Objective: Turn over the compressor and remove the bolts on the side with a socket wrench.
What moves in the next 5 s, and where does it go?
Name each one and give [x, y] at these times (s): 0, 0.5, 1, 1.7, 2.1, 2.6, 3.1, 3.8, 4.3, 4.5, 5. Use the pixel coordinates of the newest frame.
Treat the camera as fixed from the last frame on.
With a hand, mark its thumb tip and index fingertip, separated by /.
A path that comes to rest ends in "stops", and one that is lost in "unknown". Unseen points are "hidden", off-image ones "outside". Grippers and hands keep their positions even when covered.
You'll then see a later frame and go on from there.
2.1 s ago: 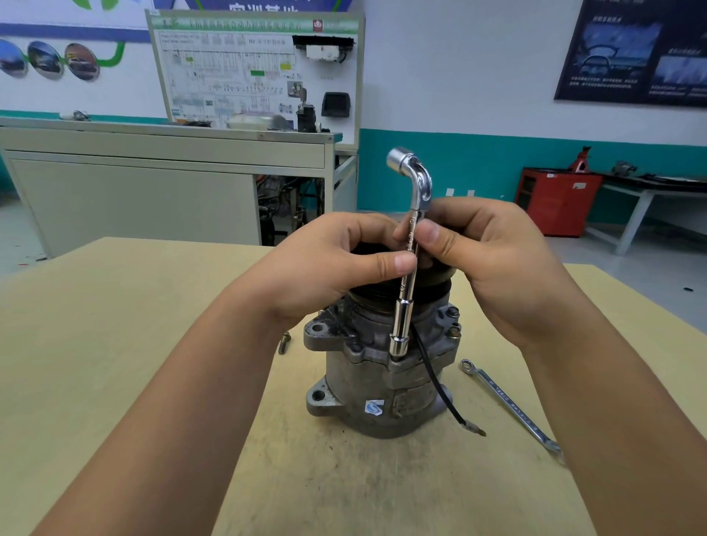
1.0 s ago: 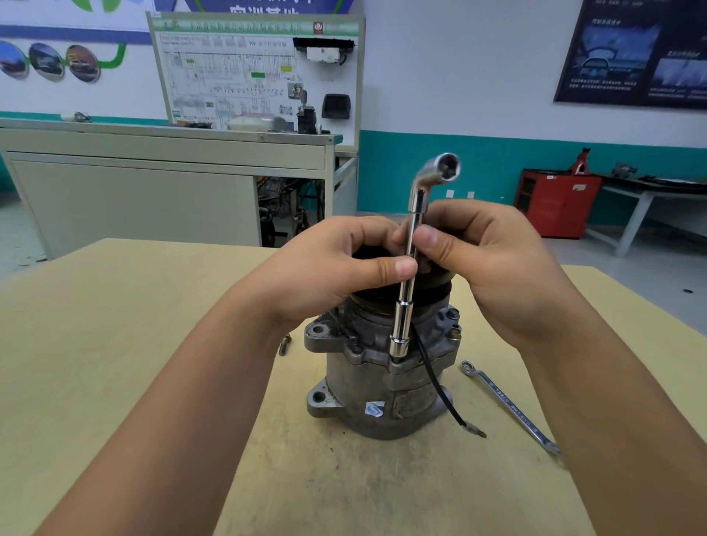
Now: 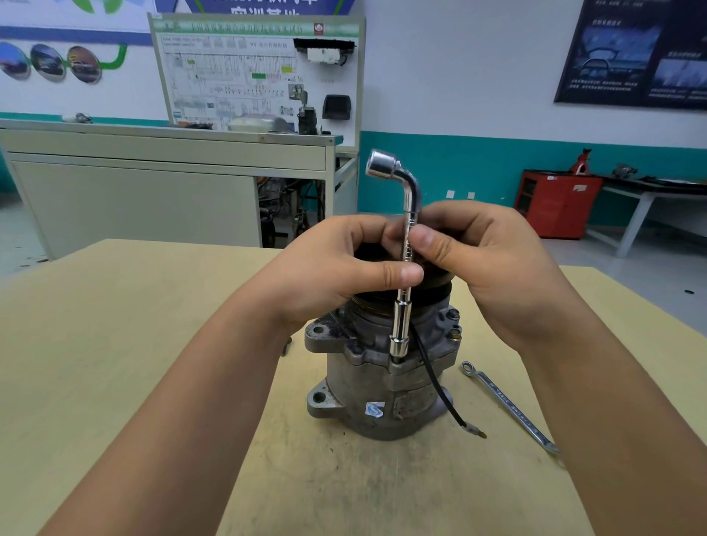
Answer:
left hand: [418, 279]/[418, 268] [425, 289]/[409, 270] [418, 277]/[414, 273] [413, 268]/[427, 261] [419, 281]/[397, 274] [413, 271]/[421, 265] [430, 286]/[395, 272] [426, 285]/[401, 270] [414, 264]/[434, 256] [416, 270]/[409, 270] [422, 269]/[428, 264]
right hand: [401, 233]/[388, 228] [400, 239]/[394, 234] [405, 234]/[389, 225] [397, 234]/[390, 230] [402, 246]/[391, 236] [395, 235]/[395, 228] [396, 240]/[391, 237] [397, 242]/[393, 237] [406, 231]/[386, 237] [405, 230]/[389, 226] [405, 233]/[390, 242]

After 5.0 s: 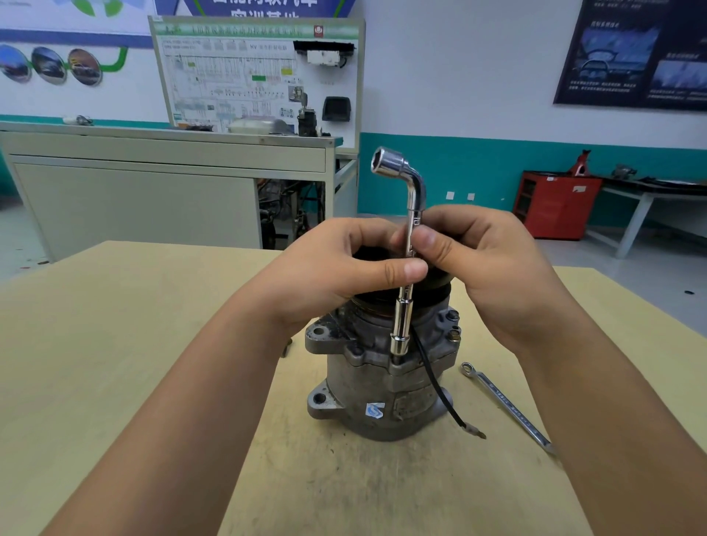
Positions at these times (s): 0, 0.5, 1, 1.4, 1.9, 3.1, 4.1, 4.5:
left hand: [422, 270]/[427, 264] [424, 277]/[409, 277] [417, 261]/[431, 261] [424, 271]/[419, 266] [419, 264]/[433, 266] [417, 272]/[427, 263] [424, 276]/[406, 273] [449, 283]/[419, 268]

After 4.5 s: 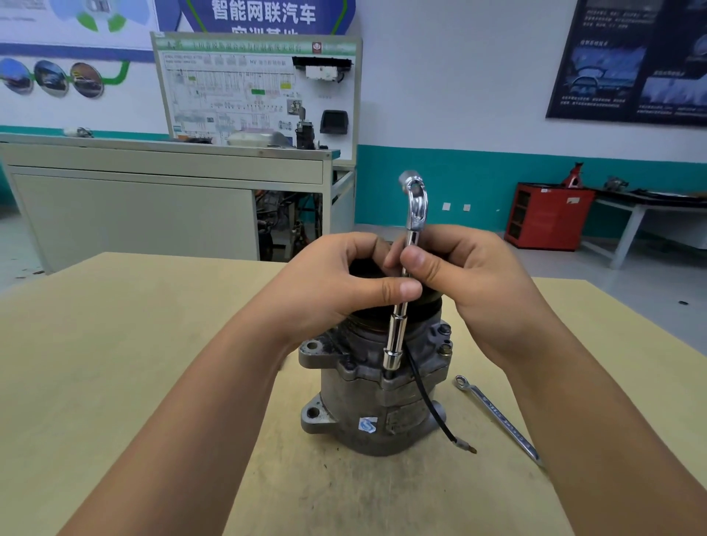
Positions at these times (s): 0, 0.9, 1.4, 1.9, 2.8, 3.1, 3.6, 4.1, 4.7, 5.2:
chrome L-shaped socket wrench: [405, 272] [425, 263] [427, 264] [428, 264] [424, 265] [425, 265] [433, 263] [503, 246] [466, 264] [472, 274]
short dark flange bolt: [390, 375] [400, 368] [395, 360] [261, 329] [201, 381] [200, 381] [196, 380] stops
left hand: [437, 301]/[408, 285] [406, 374]/[420, 337] [399, 365]/[402, 368] [263, 314]/[263, 309] [206, 369]/[203, 377] [204, 365]/[202, 376] [257, 269]/[274, 278] [419, 293]/[386, 243] [431, 302]/[387, 261] [429, 312]/[380, 253]
right hand: [398, 254]/[385, 260] [424, 230]/[400, 250] [427, 225]/[402, 251] [427, 229]/[402, 254] [419, 230]/[397, 256] [416, 227]/[396, 257] [432, 229]/[408, 250] [501, 202]/[483, 219] [443, 226]/[451, 238] [532, 182]/[465, 218]

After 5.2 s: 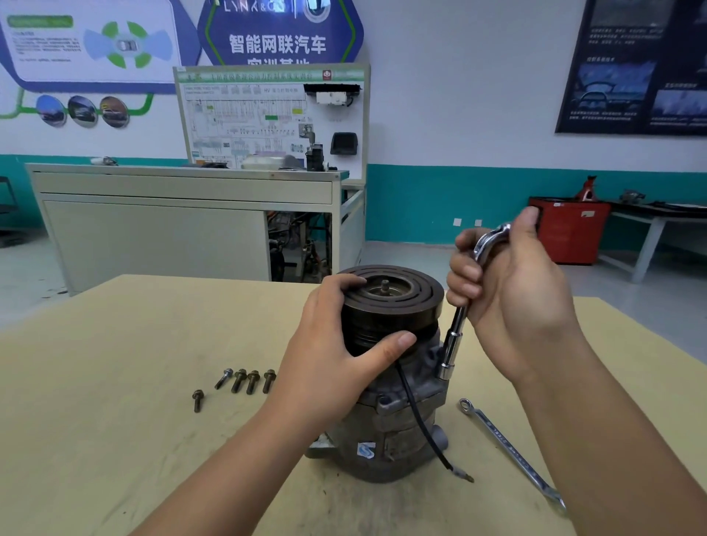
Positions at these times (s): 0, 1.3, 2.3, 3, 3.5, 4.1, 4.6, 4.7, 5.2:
chrome L-shaped socket wrench: [465, 298] [521, 428] [484, 429] [500, 419] [515, 398] [490, 397] [492, 389] [489, 387] [497, 383]
left hand: [421, 338]/[375, 279] [395, 349]/[331, 264] [387, 350]/[333, 271] [386, 349]/[336, 273] [386, 348]/[335, 273] [386, 349]/[339, 276] stops
right hand: [521, 208]/[456, 244] [491, 362]/[499, 403] [445, 373]/[459, 390] [459, 382]/[456, 408] [470, 364]/[488, 413] [447, 372]/[456, 412] [462, 362]/[462, 390] [459, 362]/[460, 383] [464, 356]/[468, 385]

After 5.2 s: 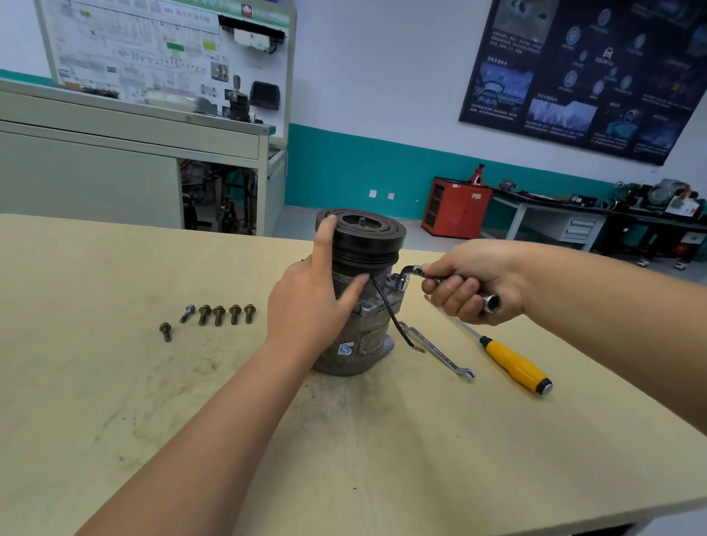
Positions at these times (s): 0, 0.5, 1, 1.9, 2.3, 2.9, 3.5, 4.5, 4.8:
chrome L-shaped socket wrench: [445, 284] [460, 281] [439, 274] [432, 273] [443, 266] [412, 242] [398, 228] [395, 233] [392, 233]
left hand: [362, 269]/[331, 212] [360, 270]/[331, 214] [372, 279]/[318, 205] [357, 282]/[329, 230] [359, 279]/[327, 233] [342, 269]/[315, 247] [314, 268]/[314, 254] [413, 245]/[395, 234] [402, 240]/[406, 234]
right hand: [421, 272]/[430, 284] [430, 270]/[456, 292] [431, 263]/[442, 277] [424, 270]/[435, 279] [440, 265]/[452, 282] [416, 219]/[404, 220] [389, 202]/[391, 191] [382, 203]/[377, 201] [386, 205]/[378, 204]

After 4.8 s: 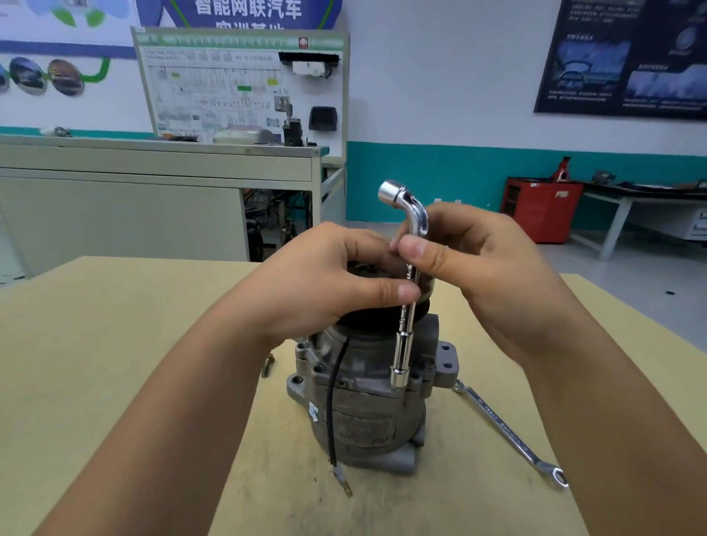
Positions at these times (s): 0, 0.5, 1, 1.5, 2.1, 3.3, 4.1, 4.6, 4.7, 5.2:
left hand: [426, 294]/[436, 281] [430, 292]/[439, 279] [438, 301]/[424, 278] [426, 292]/[441, 269] [444, 299]/[422, 292] [439, 305]/[424, 300] [440, 311]/[417, 294] [440, 310]/[433, 281] [434, 305]/[432, 282] [439, 307]/[422, 292]
right hand: [395, 244]/[385, 242] [412, 208]/[397, 195] [408, 253]/[403, 239] [404, 256]/[402, 258] [400, 251]/[397, 243] [417, 263]/[405, 256] [405, 265]/[396, 253] [408, 251]/[392, 267] [410, 252]/[390, 268] [404, 254]/[396, 258]

